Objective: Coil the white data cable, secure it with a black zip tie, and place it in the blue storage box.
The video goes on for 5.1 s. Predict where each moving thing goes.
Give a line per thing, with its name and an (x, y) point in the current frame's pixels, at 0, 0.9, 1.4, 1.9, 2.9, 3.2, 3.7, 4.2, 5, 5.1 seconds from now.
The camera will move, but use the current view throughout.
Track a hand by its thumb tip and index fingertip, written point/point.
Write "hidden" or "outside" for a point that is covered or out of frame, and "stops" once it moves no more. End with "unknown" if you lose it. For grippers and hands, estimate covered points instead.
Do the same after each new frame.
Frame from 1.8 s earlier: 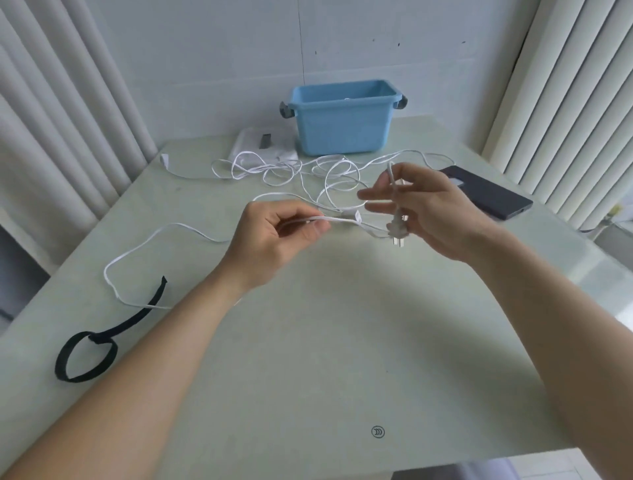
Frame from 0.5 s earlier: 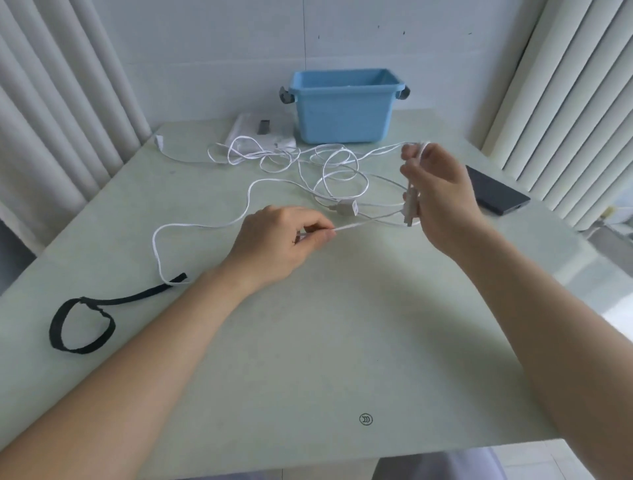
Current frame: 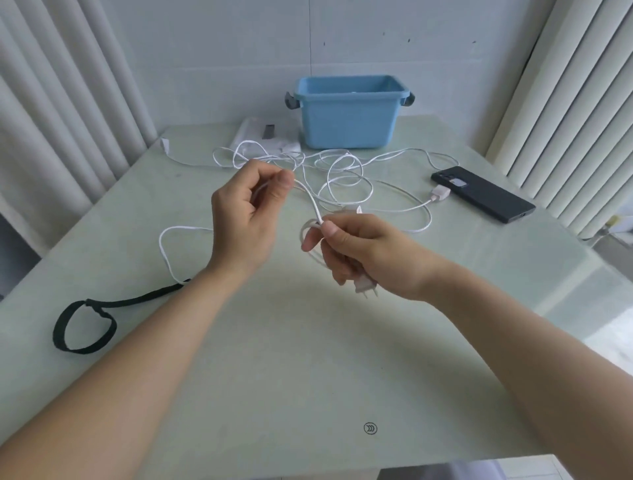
white cable with two-prong plug: (320, 223) (402, 207) (383, 224) (333, 265) (356, 244) (344, 269) (418, 190) (415, 130) (401, 99) (388, 107)
left hand: (286, 173)/(285, 191) (343, 256)/(331, 264) (314, 187)/(307, 202) (297, 186)/(303, 211) (314, 182)/(300, 199) (323, 209)/(323, 229) (321, 240)/(317, 244) (235, 89)/(242, 101) (325, 175)/(319, 185) (340, 168)/(330, 178)
right hand: (324, 226)/(311, 252) (417, 165)/(405, 165) (378, 174)/(370, 195) (343, 213)/(377, 242) (357, 208)/(356, 263) (352, 213)/(380, 254) (439, 151)/(440, 159) (421, 108)/(451, 126) (397, 69)/(395, 68) (373, 90)/(367, 93)

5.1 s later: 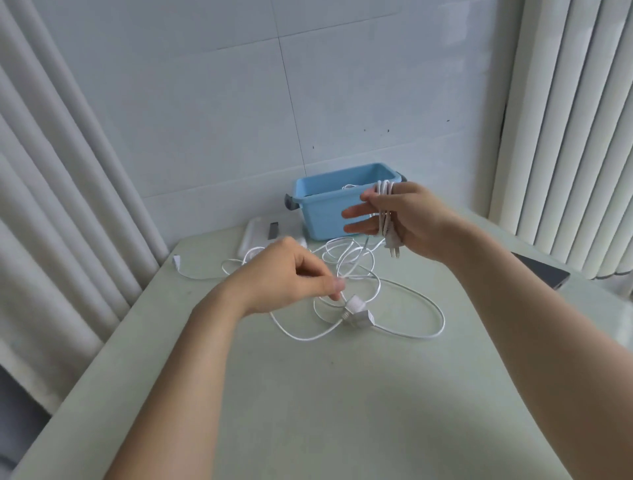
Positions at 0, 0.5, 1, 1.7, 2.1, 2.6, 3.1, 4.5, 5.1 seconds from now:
white cable with two-prong plug: (386, 213) (344, 235) (315, 260) (302, 258) (360, 195) (399, 201) (326, 258) (252, 369) (273, 358)
left hand: (351, 285)/(341, 295) (313, 216)/(316, 244) (308, 206)/(316, 217) (293, 215)/(293, 234) (299, 229)/(303, 241) (318, 279)/(327, 277) (310, 232)/(301, 248) (160, 363)/(172, 361) outside
right hand: (367, 195)/(362, 199) (338, 199)/(316, 215) (317, 211)/(338, 238) (297, 235)/(297, 254) (379, 173)/(383, 186) (402, 179)/(401, 177) (321, 224)/(309, 255) (238, 331)/(261, 360) (264, 338)/(274, 355)

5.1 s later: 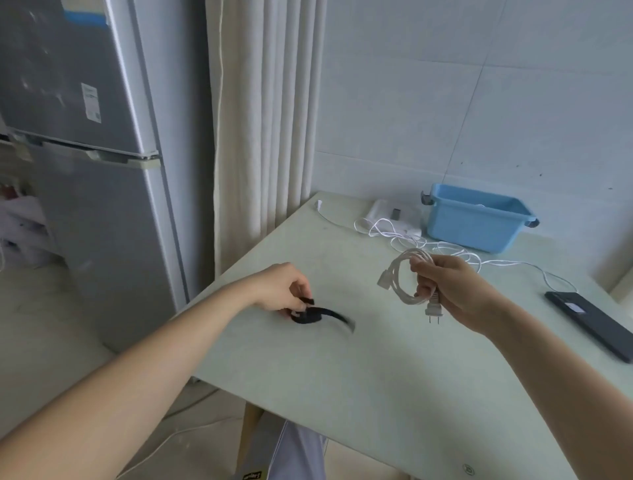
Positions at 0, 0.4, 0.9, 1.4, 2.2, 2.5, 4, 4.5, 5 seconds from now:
white cable with two-prong plug: (409, 278) (455, 284) (475, 298) (465, 300) (474, 313) (466, 314) (445, 315) stops
black tie strip: (334, 315) (422, 292) (464, 287) (458, 291) (414, 262) (428, 280) (435, 268) (448, 281) (441, 294)
black looped tie: (305, 313) (389, 278) (409, 285) (407, 288) (405, 292) stops
left hand: (301, 307)/(306, 304) (390, 281)/(390, 277) (414, 280)/(416, 280) (440, 287)/(439, 291) (425, 267)/(422, 274) (417, 272)/(433, 275) (443, 291)/(447, 293) (444, 294)/(443, 290) (443, 293)/(452, 287)
right hand: (409, 265)/(413, 276) (435, 273)/(444, 284) (463, 293)/(468, 296) (456, 290)/(454, 295) (460, 303)/(474, 316) (458, 308)/(464, 316) (443, 297)/(444, 289) (441, 299)/(450, 288) (449, 294)/(448, 288)

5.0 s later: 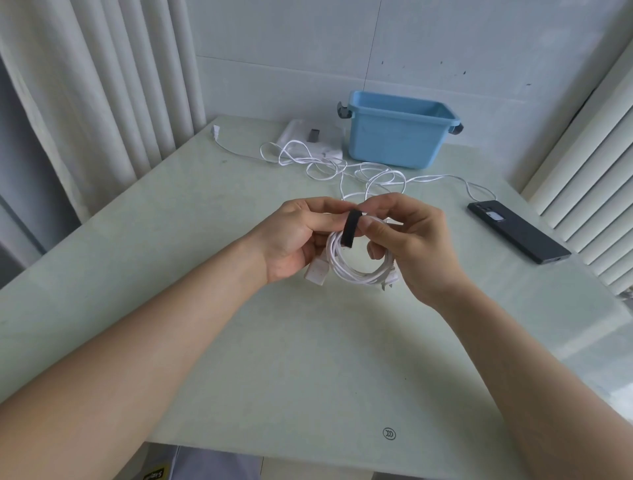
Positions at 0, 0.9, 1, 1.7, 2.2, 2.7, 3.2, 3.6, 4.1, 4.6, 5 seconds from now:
white cable with two-prong plug: (358, 256) (364, 252) (365, 252) (361, 249) (359, 251) (355, 226) (426, 179) (469, 188) (475, 192) (461, 99) (419, 120)
black tie strip: (350, 227) (359, 220) (358, 217) (360, 211) (360, 216) (349, 193) (427, 155) (467, 171) (471, 176) (461, 84) (427, 109)
blue storage box: (399, 131) (399, 131) (399, 131) (399, 131) (399, 131) (399, 131) (399, 131) (406, 124) (406, 120) (406, 119) (403, 115)
left hand: (352, 225)/(364, 214) (360, 226)/(357, 213) (362, 224)/(356, 216) (361, 224)/(350, 212) (357, 229)/(353, 215) (349, 204)/(347, 186) (341, 162)/(349, 162) (380, 131)/(382, 99) (376, 128)/(383, 123) (366, 148)/(379, 141) (363, 137)/(380, 131)
right hand: (362, 225)/(360, 217) (364, 226)/(360, 218) (365, 222)/(360, 216) (367, 222)/(370, 202) (377, 228)/(367, 226) (363, 232)/(354, 229) (426, 190)/(416, 189) (471, 199)/(461, 199) (477, 202)/(469, 201) (470, 109)/(461, 114) (443, 132)/(436, 119)

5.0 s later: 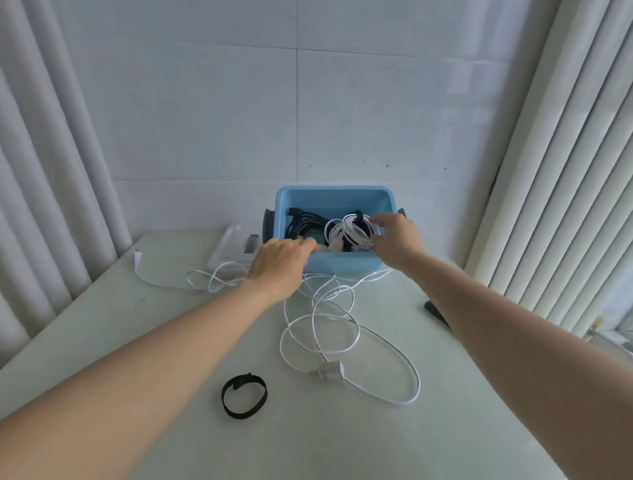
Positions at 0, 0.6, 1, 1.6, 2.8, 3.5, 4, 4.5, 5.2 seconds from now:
white data cable: (334, 336) (334, 336) (334, 336) (318, 358) (306, 309) (309, 225) (343, 298) (353, 316) (325, 298)
blue storage box: (334, 230) (335, 243) stops
left hand: (298, 254)/(315, 244) (285, 265)/(299, 239) (286, 355)/(306, 322) (300, 355)/(300, 352) (283, 287)/(313, 285) (226, 260)/(238, 263) (306, 366)/(309, 345) (315, 314)/(320, 326) (285, 262)/(279, 286)
right hand: (379, 237)/(369, 223) (351, 258)/(355, 231) (320, 363)/(315, 314) (318, 364)/(327, 357) (385, 226)/(378, 223) (372, 273)/(354, 256) (413, 219)/(395, 206) (366, 250)/(358, 214) (333, 296)/(352, 333)

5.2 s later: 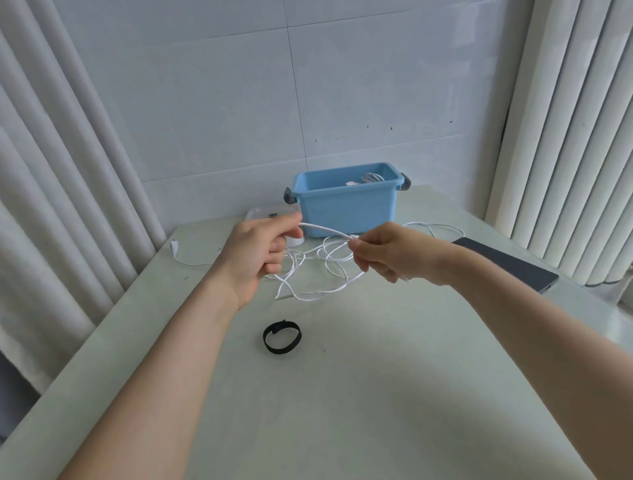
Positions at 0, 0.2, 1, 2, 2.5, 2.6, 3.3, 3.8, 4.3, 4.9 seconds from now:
white data cable: (336, 234) (360, 210) (360, 237) (372, 232) (339, 248) (344, 256) (344, 265) (343, 251) (350, 251) (449, 227)
left hand: (300, 214)/(298, 235) (298, 226)/(298, 242) (305, 208)/(317, 221) (348, 257)/(349, 272) (312, 230)/(316, 236) (314, 226)/(320, 233) (343, 265)/(338, 264) (349, 246)/(336, 257) (340, 240)/(336, 248) (187, 249)/(192, 252)
right hand: (347, 240)/(367, 269) (377, 182)/(392, 207) (365, 211)/(354, 225) (375, 185)/(364, 196) (336, 241)/(351, 268) (340, 233)/(354, 260) (339, 241)/(341, 251) (337, 230)/(339, 249) (349, 216)/(356, 239) (471, 210)/(468, 217)

